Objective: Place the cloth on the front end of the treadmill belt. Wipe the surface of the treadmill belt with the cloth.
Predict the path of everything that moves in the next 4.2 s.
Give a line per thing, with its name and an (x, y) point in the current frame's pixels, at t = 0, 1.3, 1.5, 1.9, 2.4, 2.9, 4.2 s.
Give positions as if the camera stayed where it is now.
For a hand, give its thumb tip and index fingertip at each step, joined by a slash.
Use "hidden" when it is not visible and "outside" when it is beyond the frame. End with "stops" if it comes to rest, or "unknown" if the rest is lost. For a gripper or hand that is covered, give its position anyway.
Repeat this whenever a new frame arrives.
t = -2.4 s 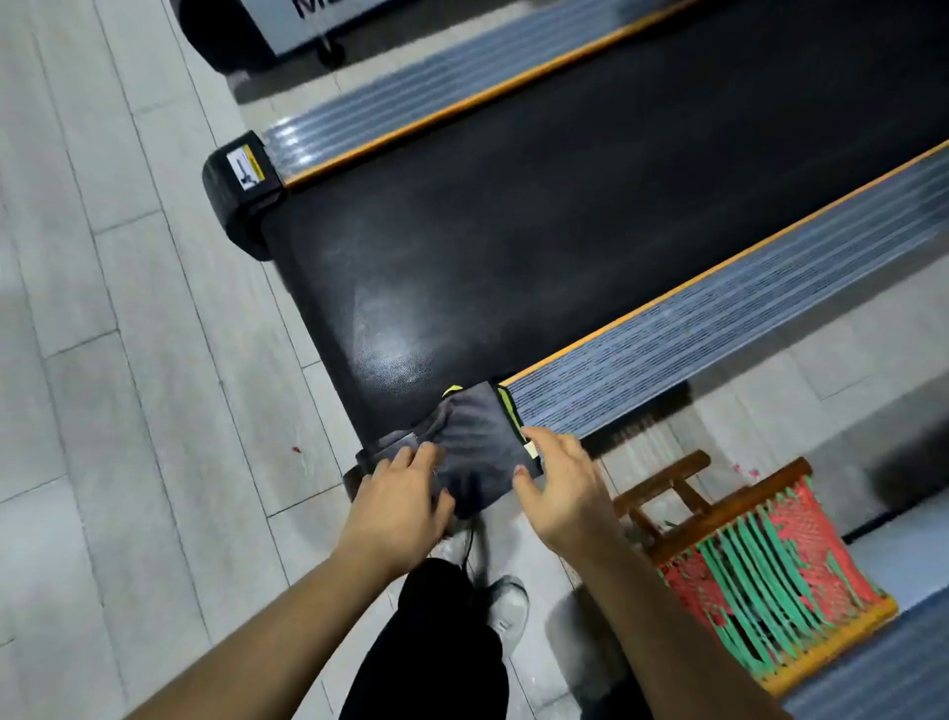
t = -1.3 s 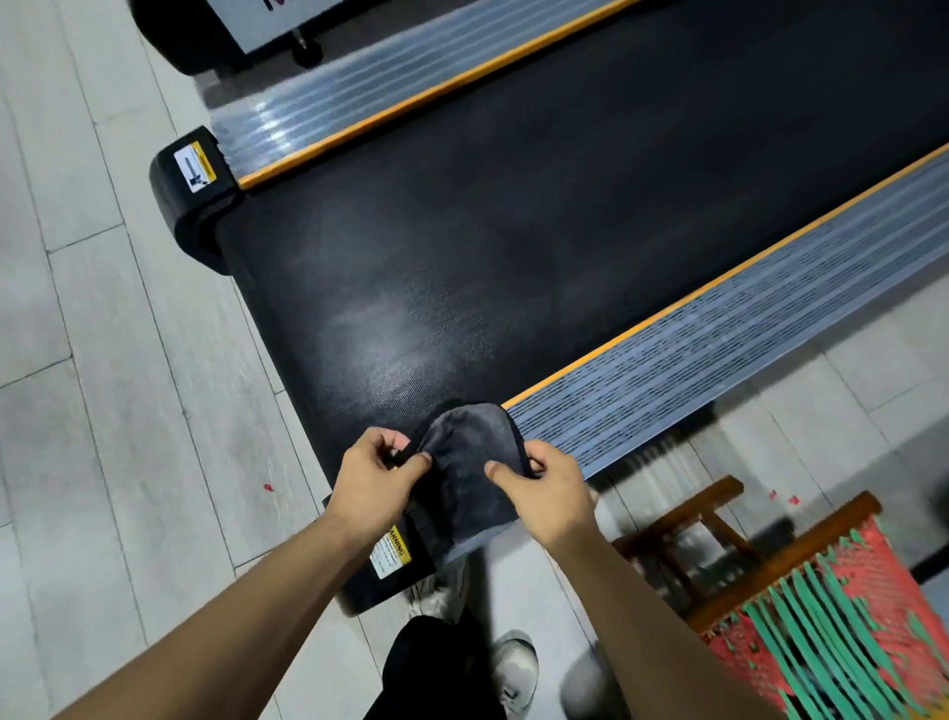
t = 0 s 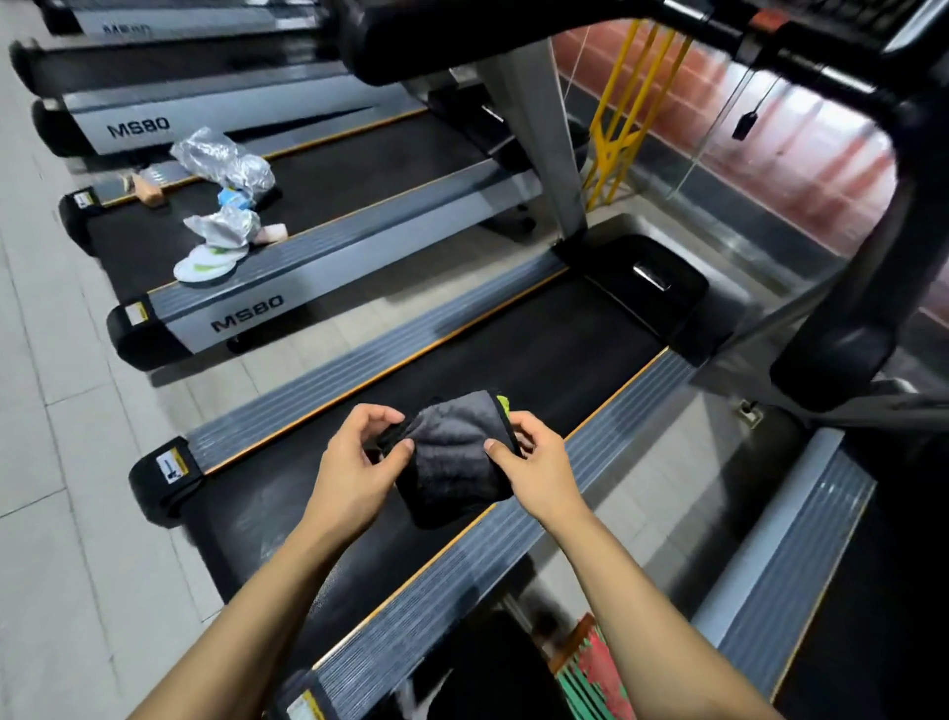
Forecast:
gray cleaning cloth: (452, 456) (550, 388) (542, 399) (548, 412) (608, 388) (624, 363) (595, 320)
left hand: (412, 440)/(403, 422) (523, 378)/(522, 365) (518, 391)/(515, 380) (528, 406)/(527, 397) (588, 382)/(591, 373) (601, 350)/(605, 341) (566, 319)/(561, 308)
right hand: (486, 442)/(486, 432) (567, 378)/(569, 374) (554, 392)/(554, 387) (556, 403)/(555, 398) (611, 379)/(609, 373) (625, 351)/(624, 345) (587, 332)/(586, 314)

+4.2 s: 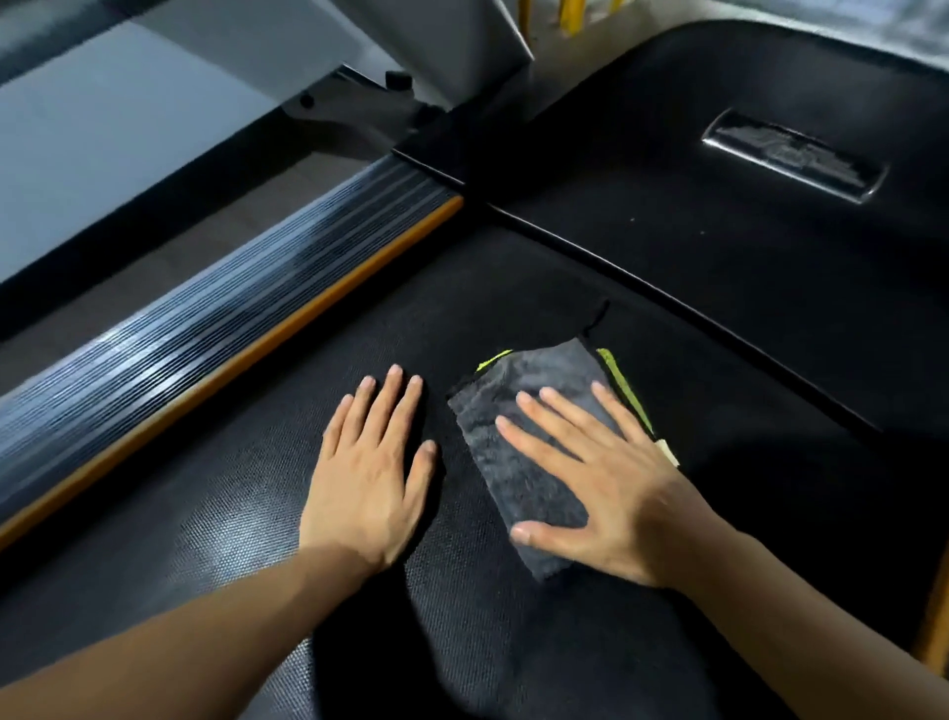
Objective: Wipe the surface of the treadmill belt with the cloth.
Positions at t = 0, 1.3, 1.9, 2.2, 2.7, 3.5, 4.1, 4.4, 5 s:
gray cleaning cloth: (556, 441) (526, 333) (539, 270) (451, 298) (480, 297) (511, 377) (579, 390) (590, 416) (784, 433)
left hand: (430, 439)/(417, 380) (410, 458)/(411, 383) (412, 459)/(411, 383) (412, 459)/(412, 384) (413, 462)/(412, 384) (409, 459)/(410, 384) (406, 457)/(408, 383) (407, 457)/(409, 383) (455, 615)/(450, 507)
right hand: (520, 520)/(511, 411) (534, 283)/(536, 254) (527, 294)/(506, 240) (442, 330)/(410, 280) (478, 323)/(443, 280) (495, 414)/(461, 356) (582, 426)/(556, 362) (579, 449)/(570, 392) (773, 463)/(767, 387)

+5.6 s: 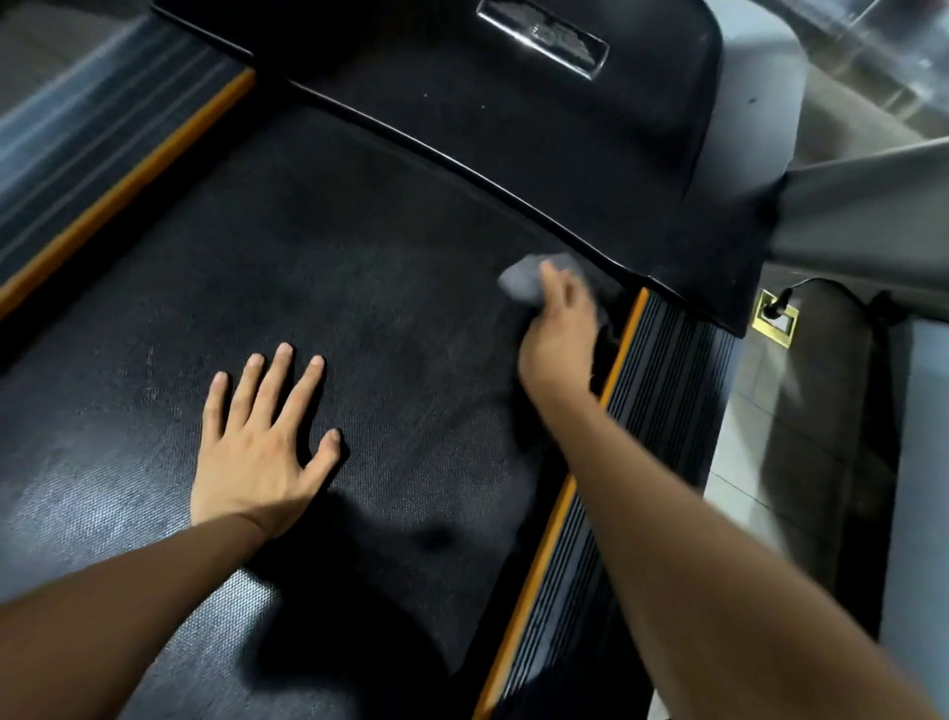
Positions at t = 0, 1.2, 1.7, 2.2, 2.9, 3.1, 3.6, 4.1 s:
gray cleaning cloth: (555, 291) (390, 402) (392, 357) (153, 296) (326, 247) (198, 392) (248, 404) (280, 411)
left hand: (331, 432)/(310, 361) (330, 435)/(308, 360) (128, 447)/(93, 379) (135, 444)/(61, 383) stops
right hand: (545, 326)/(545, 274) (378, 437)/(351, 386) (388, 373)/(366, 324) (168, 327)/(105, 281) (316, 276)/(302, 211) (185, 427)/(142, 386) (251, 443)/(190, 399) (297, 456)/(238, 403)

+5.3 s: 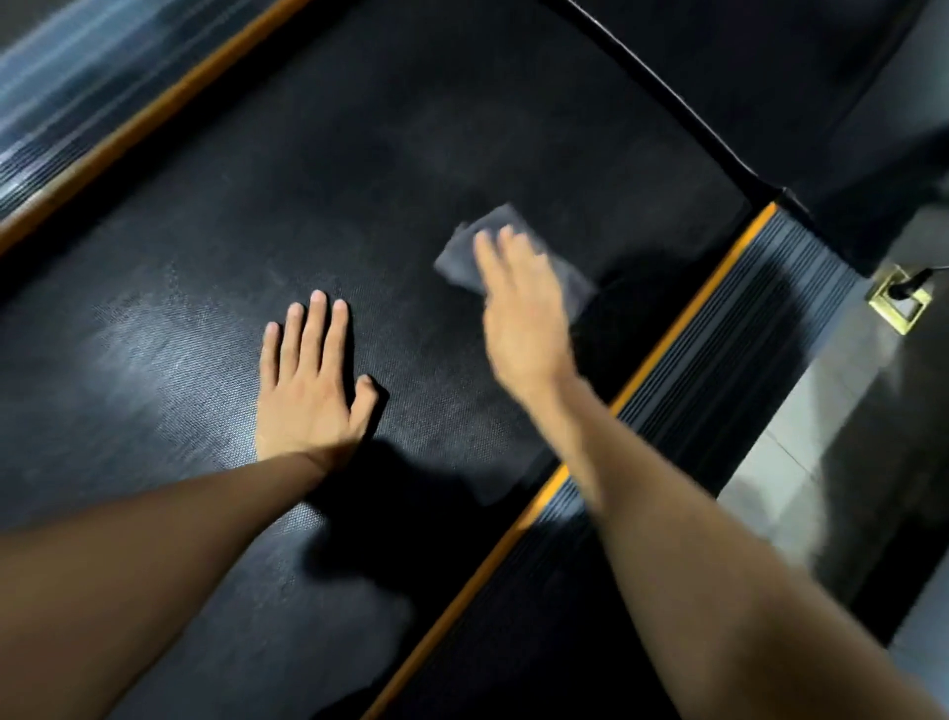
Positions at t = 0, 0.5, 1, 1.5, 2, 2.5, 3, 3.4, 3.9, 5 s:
gray cleaning cloth: (512, 269) (589, 266) (623, 233) (596, 255) (537, 293) (517, 324) (239, 191) (179, 199) (181, 230) (225, 334)
left hand: (360, 378)/(329, 307) (359, 377)/(330, 307) (361, 376)/(329, 304) (361, 375)/(328, 305) (361, 375)/(330, 305) (345, 385)/(310, 317) (211, 435)/(150, 389) (217, 435)/(148, 389) (217, 437)/(149, 390) (210, 437)/(140, 394)
right hand: (494, 299)/(495, 234) (577, 304)/(588, 230) (625, 274)/(637, 205) (601, 297)/(607, 231) (544, 317)/(542, 257) (510, 356)/(505, 298) (275, 210)/(208, 175) (162, 226)/(134, 206) (168, 265)/(153, 254) (233, 364)/(198, 343)

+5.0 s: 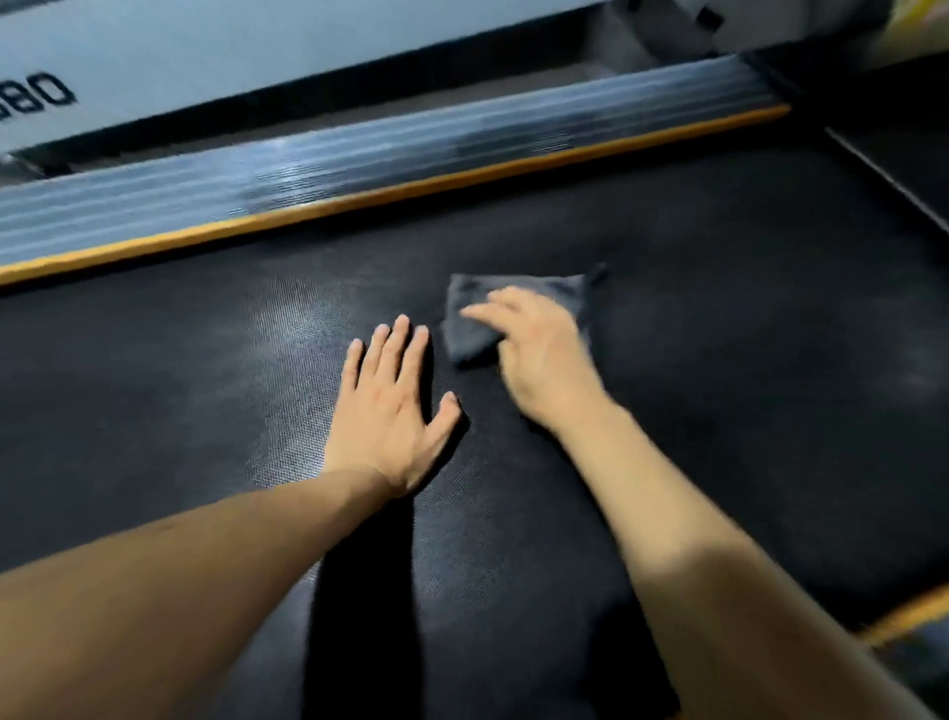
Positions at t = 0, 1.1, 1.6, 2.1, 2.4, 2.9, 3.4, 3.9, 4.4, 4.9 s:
gray cleaning cloth: (515, 316) (513, 402) (686, 369) (579, 328) (571, 326) (606, 358) (602, 403) (525, 519) (554, 554) (738, 526)
left hand: (447, 393)/(414, 331) (405, 459)/(382, 377) (406, 459)/(385, 375) (407, 458)/(384, 376) (402, 461)/(379, 377) (402, 460)/(377, 378) (399, 460)/(376, 377) (392, 466)/(374, 395) (429, 609)/(406, 507) (428, 608)/(405, 505)
right hand: (511, 340)/(482, 315) (523, 446)/(478, 397) (681, 397)/(664, 347) (550, 349)/(565, 302) (564, 353)/(561, 301) (595, 383)/(594, 327) (601, 438)/(591, 375) (538, 562)/(507, 487) (560, 605)/(541, 510) (721, 574)/(734, 473)

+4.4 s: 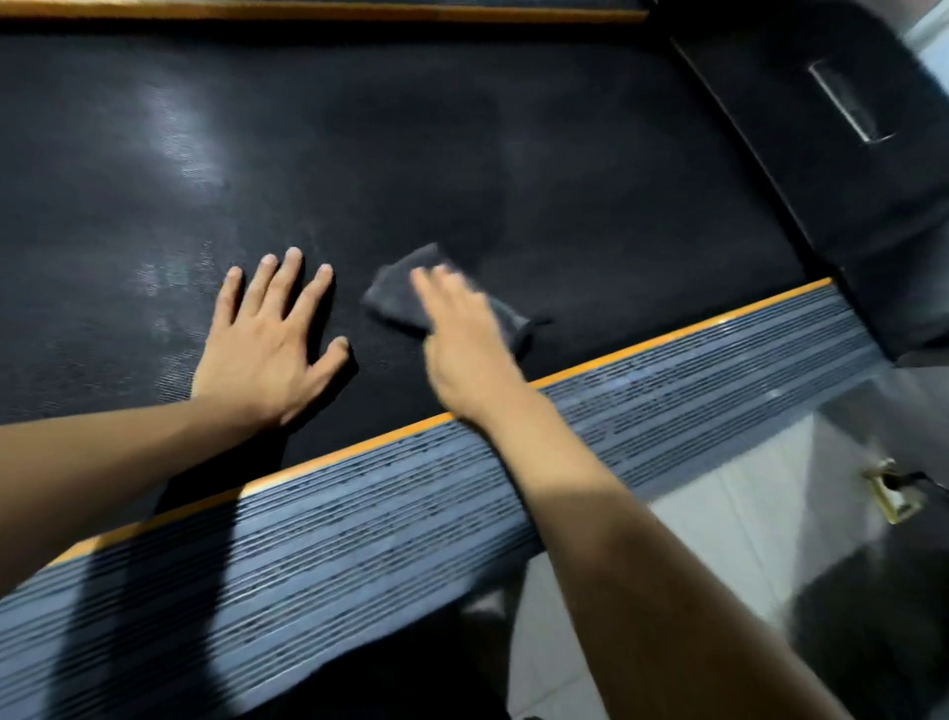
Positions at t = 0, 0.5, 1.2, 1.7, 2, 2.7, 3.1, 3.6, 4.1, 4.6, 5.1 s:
gray cleaning cloth: (442, 301) (571, 290) (512, 318) (541, 336) (431, 370) (306, 91) (273, 126) (304, 73) (306, 68) (207, 91) (119, 126)
left hand: (343, 338)/(321, 267) (342, 335)/(320, 266) (339, 334)/(320, 264) (340, 334)/(321, 266) (330, 332)/(320, 269) (113, 209)/(104, 160) (77, 199)/(70, 145) (84, 196)/(60, 136) (90, 198)/(60, 135) (85, 196)/(60, 129) (92, 200)/(19, 130)
right hand: (445, 338)/(433, 268) (559, 324)/(571, 253) (530, 340)/(482, 307) (561, 346)/(517, 340) (446, 397)/(408, 367) (320, 115)/(310, 68) (273, 165)/(255, 109) (295, 80)/(292, 46) (317, 99)/(288, 47) (241, 131)/(186, 79) (145, 167)/(81, 120)

